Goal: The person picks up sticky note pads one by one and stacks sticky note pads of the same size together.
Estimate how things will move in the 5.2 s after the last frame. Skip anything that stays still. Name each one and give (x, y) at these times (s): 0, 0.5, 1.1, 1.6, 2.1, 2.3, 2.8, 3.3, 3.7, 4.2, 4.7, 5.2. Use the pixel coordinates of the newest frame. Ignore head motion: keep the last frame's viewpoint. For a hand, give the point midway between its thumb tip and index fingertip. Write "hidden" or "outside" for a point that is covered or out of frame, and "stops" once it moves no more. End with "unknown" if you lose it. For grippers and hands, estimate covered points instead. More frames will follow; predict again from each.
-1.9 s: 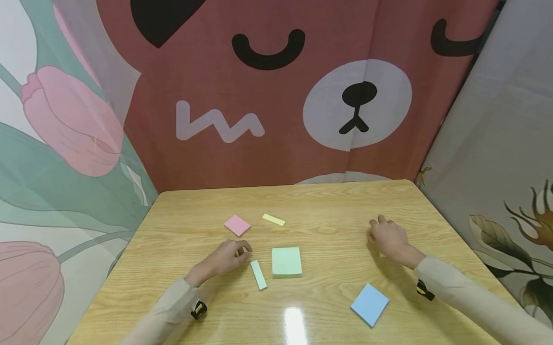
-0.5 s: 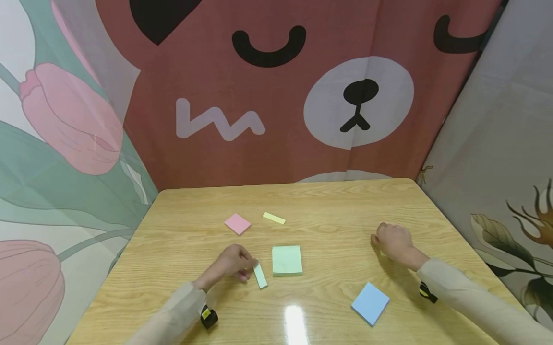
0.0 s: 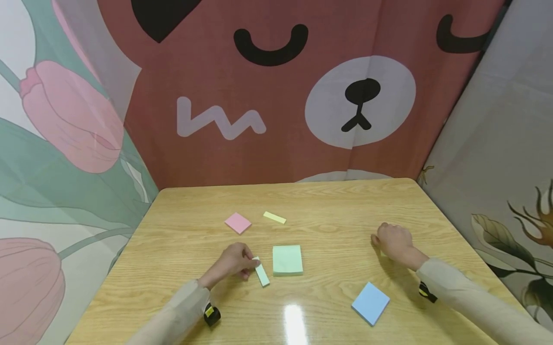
narrow green sticky note pad: (261, 272) (258, 267) (256, 265) (257, 263) (264, 259) (268, 257) (276, 254) (284, 254) (290, 254) (297, 253) (306, 252) (313, 255)
left hand: (256, 263) (258, 256) (257, 252) (258, 249) (264, 245) (268, 244) (277, 241) (285, 240) (291, 240) (298, 239) (308, 238) (316, 243)

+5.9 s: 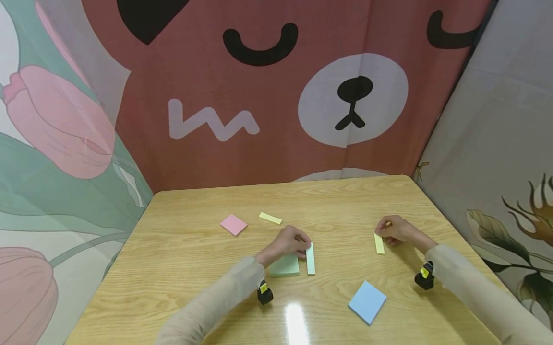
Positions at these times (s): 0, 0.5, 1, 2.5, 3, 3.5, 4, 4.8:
left hand: (313, 247) (313, 245) (313, 245) (300, 233) stops

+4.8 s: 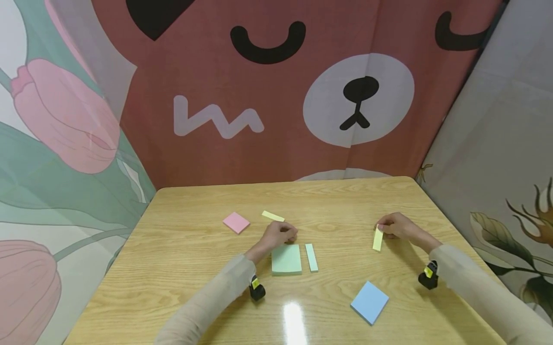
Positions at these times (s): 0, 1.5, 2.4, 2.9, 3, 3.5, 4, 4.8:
narrow yellow sticky note pad: (378, 238) (373, 233) (363, 235) (357, 236) (356, 237) (350, 240) (344, 243) (329, 246)
left hand: (299, 232) (299, 232) (290, 228) (283, 221) (282, 219) (272, 214) (265, 217) (266, 217)
right hand: (380, 227) (373, 220) (364, 221) (358, 223) (357, 223) (351, 226) (344, 229) (327, 232)

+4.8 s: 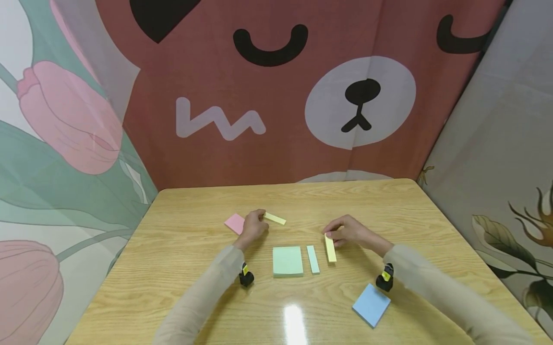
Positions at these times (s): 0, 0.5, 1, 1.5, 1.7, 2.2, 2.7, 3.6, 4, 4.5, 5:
narrow yellow sticky note pad: (330, 248) (321, 251) (315, 254) stops
right hand: (328, 234) (320, 237) (314, 241) (311, 244) (311, 245) (313, 238) (320, 241) (339, 262) (347, 270) (351, 276) (353, 278)

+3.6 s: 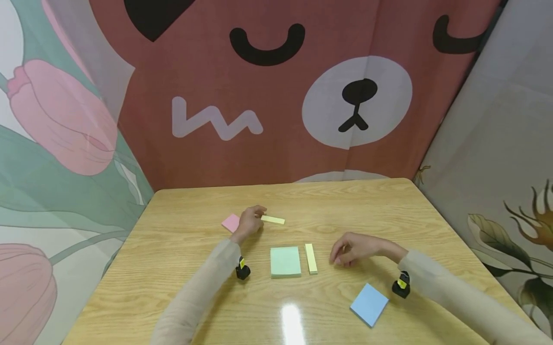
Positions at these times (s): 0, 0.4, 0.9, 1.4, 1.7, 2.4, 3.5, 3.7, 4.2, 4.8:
left hand: (265, 217) (266, 218) (268, 220) (270, 220) (271, 222) (271, 224) stops
right hand: (337, 262) (345, 270) (349, 276) (350, 278) (345, 275) (332, 263) (316, 257) stops

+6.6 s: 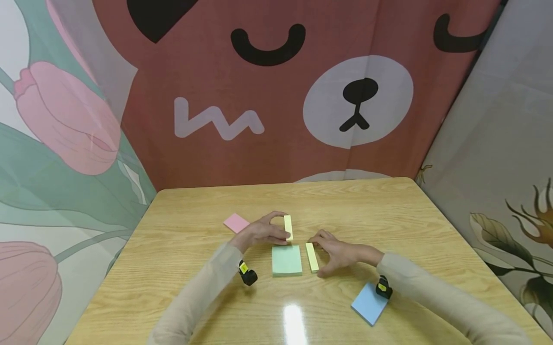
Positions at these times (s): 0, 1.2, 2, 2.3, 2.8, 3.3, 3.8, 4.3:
narrow yellow sticky note pad: (289, 228) (304, 243) (310, 250) (311, 251) stops
left hand: (290, 224) (305, 235) (310, 240) stops

